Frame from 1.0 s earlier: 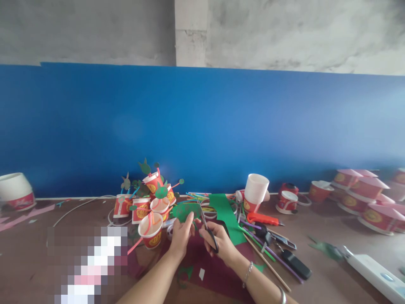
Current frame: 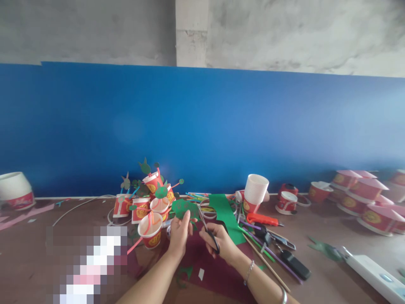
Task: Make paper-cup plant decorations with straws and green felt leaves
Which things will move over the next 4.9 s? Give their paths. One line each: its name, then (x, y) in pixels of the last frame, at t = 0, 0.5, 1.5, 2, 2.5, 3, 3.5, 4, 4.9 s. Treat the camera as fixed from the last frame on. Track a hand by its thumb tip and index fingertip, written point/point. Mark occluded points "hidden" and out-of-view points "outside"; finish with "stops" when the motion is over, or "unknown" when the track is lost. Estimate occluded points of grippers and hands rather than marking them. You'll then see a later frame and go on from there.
black-handled scissors: (207, 228) (207, 229) (216, 218) (211, 222) (206, 232) stops
small green felt piece: (185, 209) (185, 209) (207, 209) (198, 203) (201, 204) (204, 206) (204, 206) (205, 207) (207, 210)
left hand: (190, 211)/(189, 233) (190, 210)/(189, 230) (204, 220)/(200, 225) (194, 213)/(193, 219) (195, 214)/(193, 220) (197, 216)/(194, 223) stops
right hand: (197, 232)/(204, 239) (199, 232)/(204, 240) (209, 219)/(213, 226) (205, 222)/(205, 228) (197, 238)/(199, 240) stops

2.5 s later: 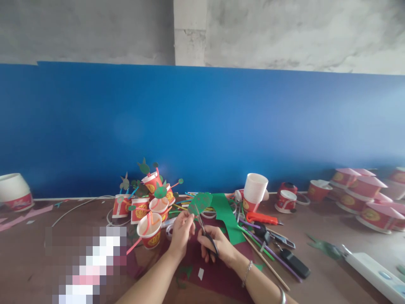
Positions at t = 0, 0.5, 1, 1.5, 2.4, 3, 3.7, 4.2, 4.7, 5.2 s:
small green felt piece: (201, 203) (204, 205) (204, 205) (205, 206) (206, 209) (207, 209) (207, 209) (207, 210) (208, 212) (208, 215)

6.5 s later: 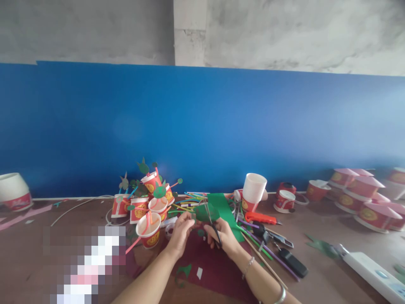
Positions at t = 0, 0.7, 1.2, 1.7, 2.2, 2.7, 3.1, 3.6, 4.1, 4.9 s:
black-handled scissors: (212, 225) (214, 221) (210, 229) (211, 231) (211, 231) (211, 231) (211, 231) (214, 221) (221, 215) (221, 215)
small green felt piece: (206, 215) (205, 214) (205, 213) (206, 213) (206, 213) (206, 213) (205, 213) (204, 211) (209, 209) (191, 215)
left hand: (195, 220)/(193, 222) (201, 221)/(197, 222) (196, 219)/(195, 223) (197, 220)/(196, 224) (197, 221)/(195, 224) (197, 221)/(195, 224) (197, 221)/(195, 225) (199, 220)/(197, 224) (204, 230)/(201, 234) (200, 220)/(200, 226)
right hand: (203, 227)/(207, 229) (206, 221)/(209, 220) (206, 237)/(209, 241) (206, 238)/(210, 244) (206, 238)/(210, 244) (206, 238)/(210, 244) (206, 239)/(210, 245) (206, 224)/(209, 227) (213, 216)/(218, 222) (212, 215)/(213, 219)

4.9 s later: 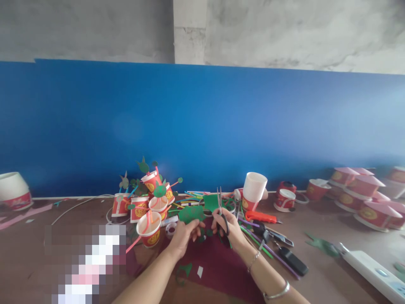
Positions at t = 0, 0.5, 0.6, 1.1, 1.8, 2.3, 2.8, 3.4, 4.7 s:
black-handled scissors: (221, 214) (207, 227) stops
left hand: (201, 219)/(201, 225) (195, 213)/(195, 225) (195, 214)/(196, 226) (197, 214)/(197, 226) (198, 216)/(198, 226) (199, 217)/(199, 228) (199, 218)/(198, 229) (197, 218)/(197, 228) (196, 218)/(191, 227)
right hand: (213, 214)/(214, 218) (199, 231)/(202, 236) (199, 231)/(202, 235) (199, 231)/(202, 235) (199, 229)/(202, 234) (199, 229)/(203, 233) (200, 229)/(204, 234) stops

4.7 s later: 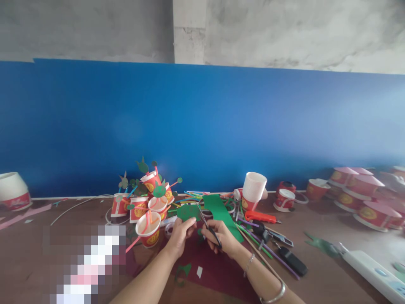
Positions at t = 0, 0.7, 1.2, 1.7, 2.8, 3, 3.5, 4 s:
black-handled scissors: (208, 226) (207, 227) (210, 226) (217, 216) (206, 228) stops
small green felt piece: (188, 213) (187, 211) (186, 208) (205, 210) (199, 206) stops
left hand: (195, 218)/(191, 227) (193, 217)/(190, 222) (193, 214)/(191, 215) (204, 223)/(200, 223) (196, 215)/(195, 221) stops
right hand: (200, 232)/(205, 236) (199, 232)/(205, 236) (201, 227)/(205, 232) (210, 215)/(212, 221) (199, 234)/(201, 238) (199, 234)/(201, 238) (199, 233)/(202, 238) (200, 234)/(204, 240)

